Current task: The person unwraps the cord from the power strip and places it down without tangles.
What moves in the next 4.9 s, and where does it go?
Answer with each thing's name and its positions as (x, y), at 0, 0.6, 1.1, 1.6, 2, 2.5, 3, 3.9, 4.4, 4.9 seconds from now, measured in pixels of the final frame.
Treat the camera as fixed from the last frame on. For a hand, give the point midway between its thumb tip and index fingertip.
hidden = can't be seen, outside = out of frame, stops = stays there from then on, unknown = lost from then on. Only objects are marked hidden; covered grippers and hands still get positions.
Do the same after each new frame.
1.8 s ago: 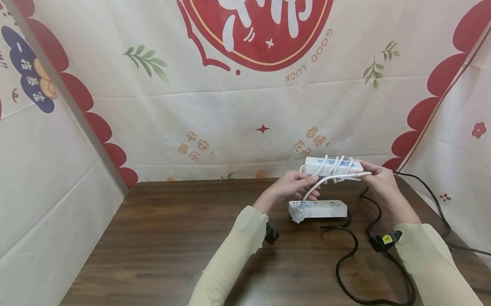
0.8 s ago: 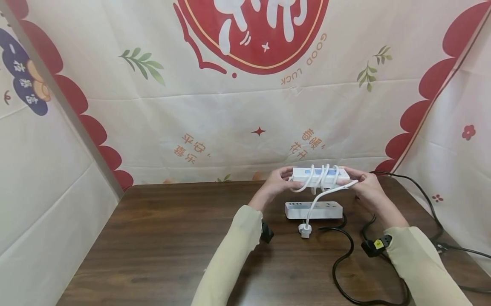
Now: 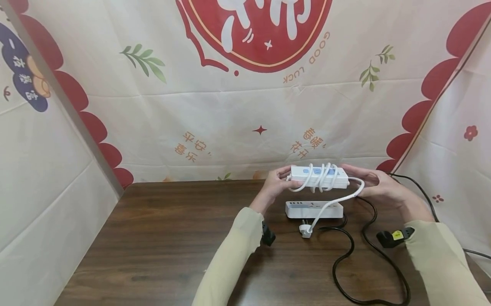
white and blue power strip with white cord: (319, 177) (323, 177) (322, 176) (325, 174) (325, 174) (328, 174) (331, 174) (333, 177) (332, 181) (332, 183)
left hand: (306, 174) (307, 174) (305, 175) (322, 197) (336, 210) (327, 213) (306, 212) (270, 195) (255, 184) (246, 176)

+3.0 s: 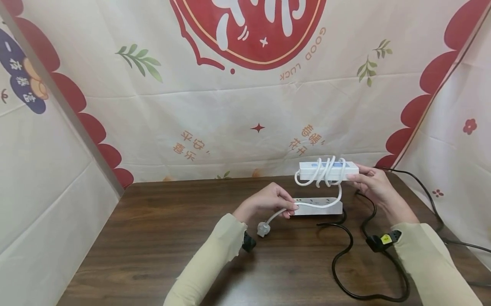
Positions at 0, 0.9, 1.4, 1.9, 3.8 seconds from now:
white and blue power strip with white cord: (329, 171) (331, 174) (330, 177) (330, 180) (347, 177)
left hand: (304, 209) (268, 192) (254, 182) (245, 174) (212, 176)

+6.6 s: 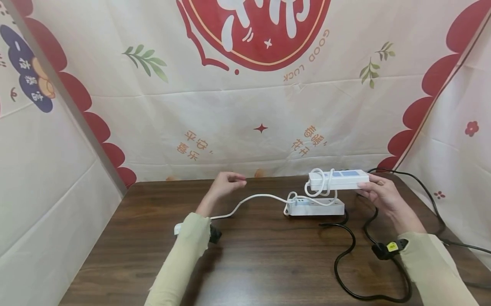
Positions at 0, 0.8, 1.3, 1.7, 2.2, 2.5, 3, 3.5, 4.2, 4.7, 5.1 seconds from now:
white and blue power strip with white cord: hidden (336, 178) (334, 175) (333, 174) (334, 175) (336, 176) (338, 178) (337, 180) (336, 182) (337, 185) (336, 190)
left hand: (254, 182) (298, 171) (309, 174) (308, 187) (312, 201) (303, 197) (292, 190) (287, 184) (283, 163) (278, 153) (276, 148)

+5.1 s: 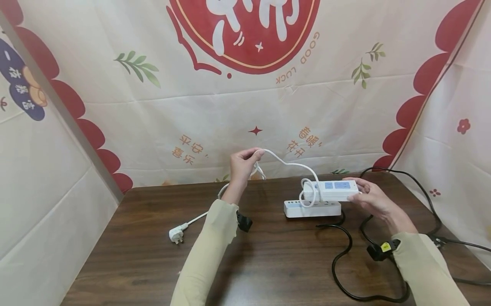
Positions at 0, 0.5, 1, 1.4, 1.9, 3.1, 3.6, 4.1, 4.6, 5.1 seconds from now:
white and blue power strip with white cord: (331, 190) (329, 192) (330, 192) (329, 190) (330, 187) (332, 187) (332, 184) (339, 182) (329, 182) (328, 183)
left hand: (270, 150) (263, 148) (249, 153) (236, 162) (224, 176) (204, 188) (188, 195) (163, 196) (166, 198) (182, 198)
right hand: (353, 189) (352, 191) (352, 191) (352, 189) (354, 187) (357, 186) (357, 183) (365, 182) (353, 181) (352, 182)

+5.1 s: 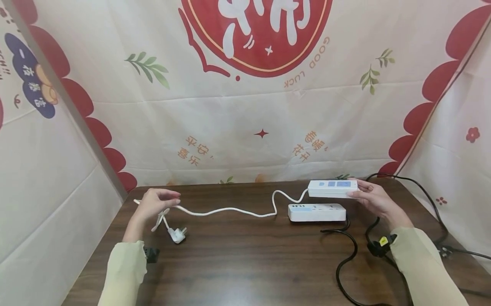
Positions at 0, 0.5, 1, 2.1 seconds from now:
white and blue power strip with white cord: (333, 188) (332, 189) (328, 188) (323, 193)
left hand: (187, 199) (198, 189) stops
right hand: (358, 187) (355, 187) (350, 187) (345, 196)

